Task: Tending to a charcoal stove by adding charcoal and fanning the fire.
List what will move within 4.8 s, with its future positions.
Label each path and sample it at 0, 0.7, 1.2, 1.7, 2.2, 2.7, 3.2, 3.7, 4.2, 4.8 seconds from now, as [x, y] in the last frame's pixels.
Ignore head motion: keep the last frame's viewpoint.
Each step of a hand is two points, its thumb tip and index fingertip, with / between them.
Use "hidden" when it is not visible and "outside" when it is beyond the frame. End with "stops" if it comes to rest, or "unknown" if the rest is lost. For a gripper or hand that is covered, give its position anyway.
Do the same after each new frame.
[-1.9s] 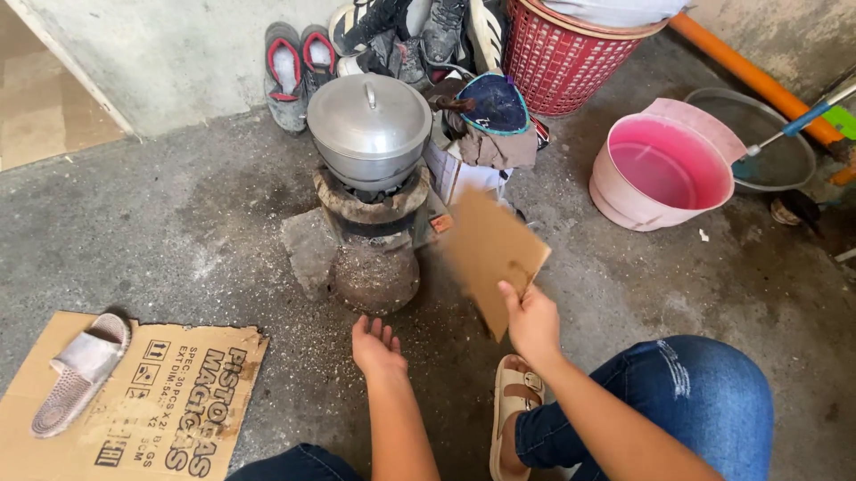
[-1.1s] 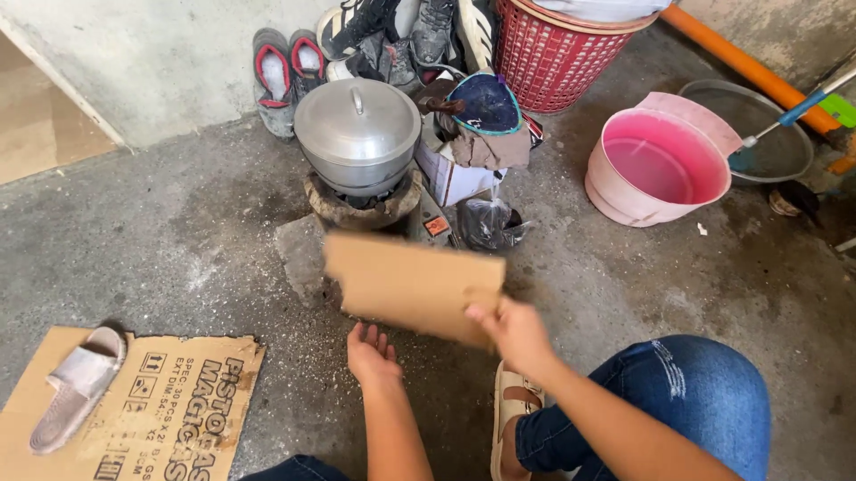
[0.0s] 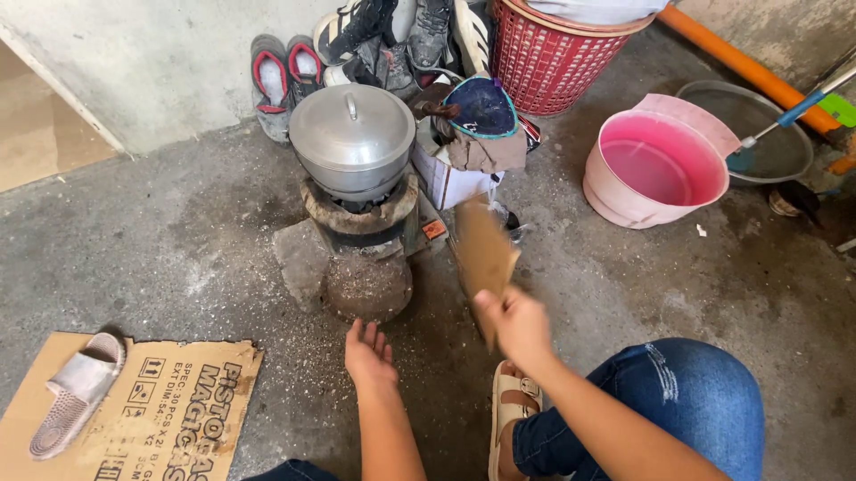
small brown cardboard piece: [486, 261] [418, 287] [487, 257] [443, 273] [433, 290] [489, 267] [473, 271] [423, 300] [466, 281] [441, 284]
right hand: [484, 294]/[495, 302] [478, 304]/[480, 296] [479, 299]/[483, 300] [482, 299]/[484, 299] [475, 305]/[474, 298] [484, 305]/[489, 312] [480, 316]/[485, 321] [475, 328]/[488, 337] [481, 326]/[495, 339] [475, 328]/[493, 341]

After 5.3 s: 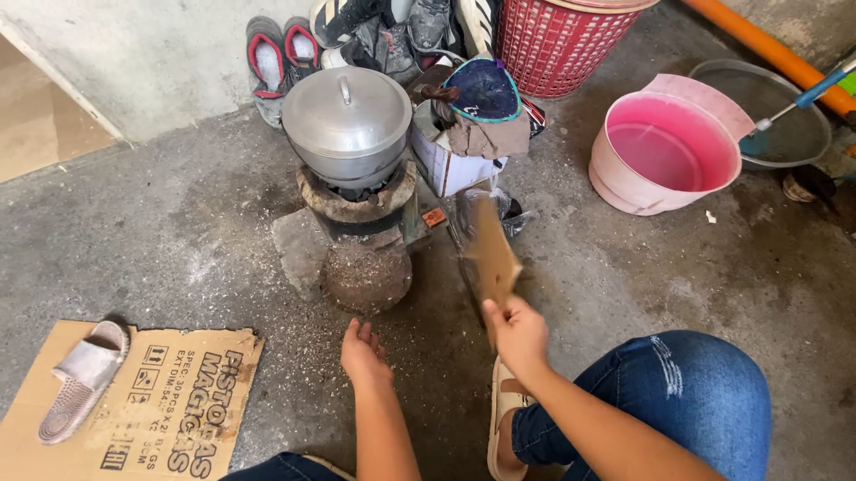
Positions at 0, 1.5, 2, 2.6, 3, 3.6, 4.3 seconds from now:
small brown cardboard piece: [494, 261] [484, 253] [406, 298] [421, 282] [476, 249] [490, 241] [437, 282]
right hand: [479, 308]/[484, 314] [482, 299]/[481, 299] [470, 310]/[476, 310] [481, 296]/[486, 294] [481, 297]/[484, 291] [483, 293]/[485, 294] [477, 302]/[476, 297]

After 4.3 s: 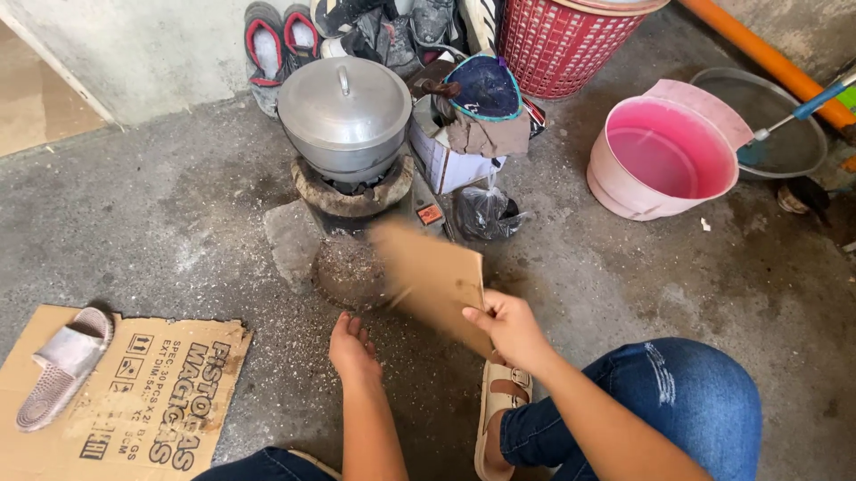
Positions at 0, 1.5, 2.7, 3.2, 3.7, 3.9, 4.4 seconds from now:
small brown cardboard piece: [432, 281] [421, 282] [406, 305] [464, 260] [457, 268] [413, 297] [479, 232]
right hand: [472, 302]/[471, 298] [471, 303]/[475, 302] [468, 309]/[472, 312] [474, 305]/[479, 312] [469, 307]/[471, 303] [469, 307]/[475, 303] [493, 276]/[506, 276]

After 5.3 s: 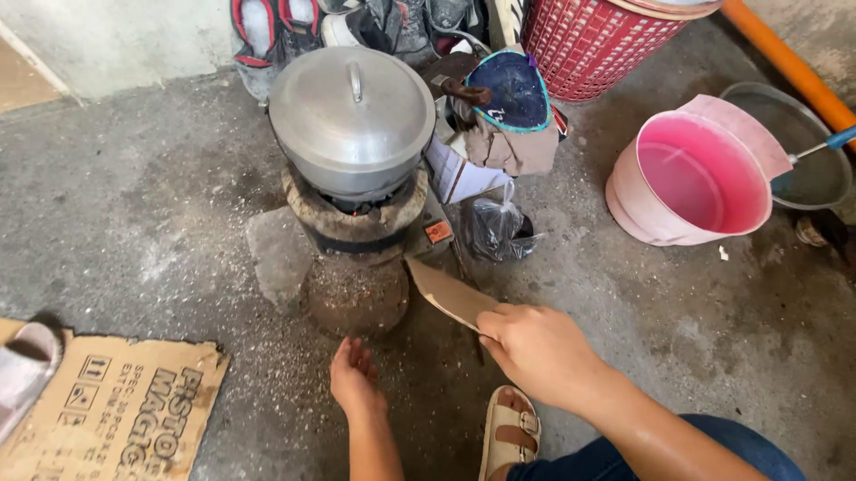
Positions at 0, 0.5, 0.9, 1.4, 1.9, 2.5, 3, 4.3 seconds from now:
small brown cardboard piece: [452, 295] [433, 301] [411, 316] [425, 274] [400, 334] [418, 337] [445, 305] [429, 349]
left hand: [345, 348]/[346, 337] [340, 359]/[344, 349] [335, 357]/[338, 345] [323, 355]/[328, 342] [323, 352]/[328, 339] [328, 350]/[333, 338] [328, 347]/[333, 333] [324, 324]/[325, 315]
right hand: [484, 342]/[496, 340] [467, 338]/[474, 333] [452, 346]/[456, 340] [458, 326]/[465, 325] [489, 352]/[496, 346] [500, 356]/[522, 354] [498, 360]/[514, 358] [496, 403]/[505, 401]

